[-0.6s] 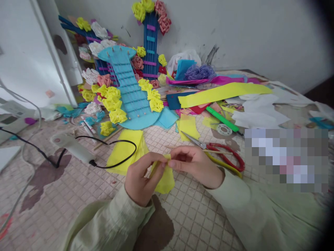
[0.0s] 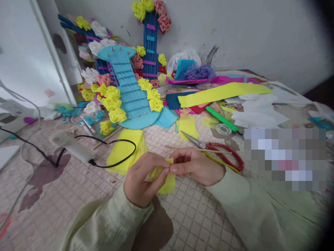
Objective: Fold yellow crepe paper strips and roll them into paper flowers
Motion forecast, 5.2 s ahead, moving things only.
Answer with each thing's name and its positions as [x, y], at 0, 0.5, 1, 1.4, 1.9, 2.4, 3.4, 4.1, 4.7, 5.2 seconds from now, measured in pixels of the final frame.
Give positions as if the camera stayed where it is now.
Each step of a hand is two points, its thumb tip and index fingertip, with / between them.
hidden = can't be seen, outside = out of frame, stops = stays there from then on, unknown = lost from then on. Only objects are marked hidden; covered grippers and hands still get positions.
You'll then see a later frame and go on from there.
small yellow crepe paper piece: [165, 178] [160, 174] [163, 175] [161, 174] [161, 174] [164, 178] [166, 182] [169, 184] stops
left hand: [167, 169]/[173, 168] [165, 168]/[167, 170] [164, 160]/[166, 167] [163, 159]/[161, 169] [162, 158]/[161, 167] [166, 162]/[166, 169] [168, 166]/[167, 173] [170, 168]/[168, 177] stops
right hand: [170, 171]/[171, 166] [169, 172]/[168, 167] [170, 156]/[172, 156] [181, 143]/[178, 137] [173, 154]/[173, 149] [174, 158]/[172, 158] [168, 162]/[165, 161] stops

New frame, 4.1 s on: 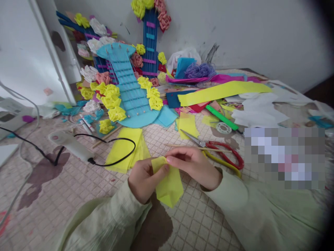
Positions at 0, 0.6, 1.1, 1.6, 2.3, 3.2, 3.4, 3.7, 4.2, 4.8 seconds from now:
right hand: [167, 160]/[164, 160] [167, 159]/[164, 162] [168, 159]/[164, 161] [168, 159]/[163, 161] [167, 159]/[163, 159] [169, 162]/[166, 164] [169, 164]/[165, 163] [169, 164]/[167, 166] [169, 164]/[166, 163] [171, 161]/[167, 161]

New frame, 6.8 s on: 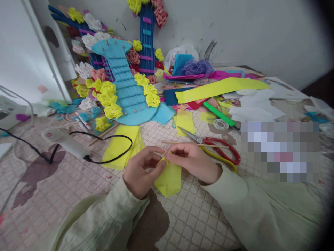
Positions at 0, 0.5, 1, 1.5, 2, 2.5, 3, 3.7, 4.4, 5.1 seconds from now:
small yellow crepe paper piece: [169, 178] [168, 177] [169, 177] [170, 170] [162, 162] [161, 160] [164, 165] [165, 163] stops
left hand: [166, 162]/[165, 153] [166, 164]/[163, 155] [164, 159]/[160, 153] [162, 156]/[157, 149] [165, 157]/[164, 158] [156, 149]/[162, 154] [158, 174]/[159, 165] [155, 171]/[156, 173] [155, 172]/[157, 175] [156, 170]/[154, 175]
right hand: [166, 156]/[164, 159] [166, 157]/[165, 161] [166, 158]/[165, 161] [169, 149]/[170, 153] [179, 146]/[173, 136] [180, 154]/[173, 160] [178, 167]/[176, 165] [178, 166]/[177, 168] [177, 166]/[176, 168] [177, 163]/[178, 167]

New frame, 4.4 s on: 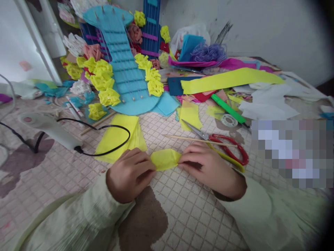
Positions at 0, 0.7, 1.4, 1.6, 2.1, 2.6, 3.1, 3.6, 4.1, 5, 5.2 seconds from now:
left hand: [154, 169]/[156, 172] [156, 167]/[153, 172] [156, 167]/[152, 173] [156, 167]/[151, 173] [155, 166]/[151, 173] [155, 167]/[150, 173] [155, 167]/[146, 173] [154, 168]/[141, 173] [151, 169]/[141, 175] [152, 167]/[144, 170] [160, 164]/[151, 142]
right hand: [180, 164]/[178, 165] [179, 161]/[180, 165] [179, 160]/[181, 165] [179, 160]/[181, 165] [179, 160]/[182, 166] [180, 160]/[182, 166] [179, 163]/[174, 170] [176, 167]/[169, 172] [186, 166]/[180, 173] [168, 160]/[160, 150] [172, 155]/[166, 140]

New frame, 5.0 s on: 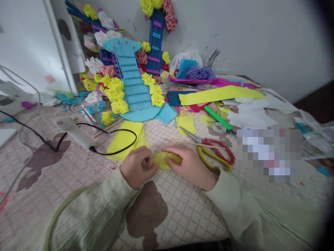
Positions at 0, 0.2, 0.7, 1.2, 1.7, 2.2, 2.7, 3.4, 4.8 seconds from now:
small yellow crepe paper piece: [165, 160] [166, 151] [172, 170] [163, 165] [167, 158] [166, 162] stops
left hand: [155, 164]/[149, 165] [163, 159]/[155, 143] [171, 175]/[171, 175] [163, 161]/[165, 158] [162, 165]/[159, 153] [159, 166]/[155, 167] [159, 167]/[158, 167] [160, 166]/[158, 169] [159, 164]/[153, 170]
right hand: [168, 158]/[162, 150] [172, 152]/[167, 141] [170, 157]/[168, 158] [183, 159]/[176, 153] [182, 153]/[179, 156] [180, 162]/[178, 165] [179, 163]/[177, 165] [179, 162]/[178, 166] [180, 161]/[180, 163]

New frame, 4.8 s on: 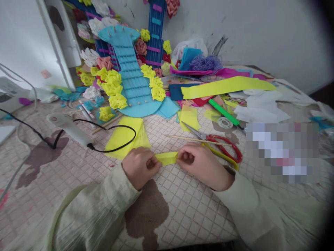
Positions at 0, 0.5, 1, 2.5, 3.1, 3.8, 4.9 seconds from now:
small yellow crepe paper piece: [166, 158] [164, 160] [166, 159] [167, 158] [171, 157] [174, 157] [166, 126]
left hand: [159, 162]/[153, 167] [157, 163]/[151, 167] [157, 163]/[150, 166] [163, 161]/[166, 153] [166, 163]/[166, 160] [171, 166]/[174, 150] [163, 126]/[170, 121]
right hand: [182, 158]/[182, 161] [180, 160]/[172, 165] [178, 165]/[174, 172] [177, 158]/[176, 157] [176, 157]/[174, 156] [179, 149]/[177, 146] [224, 107]/[224, 104]

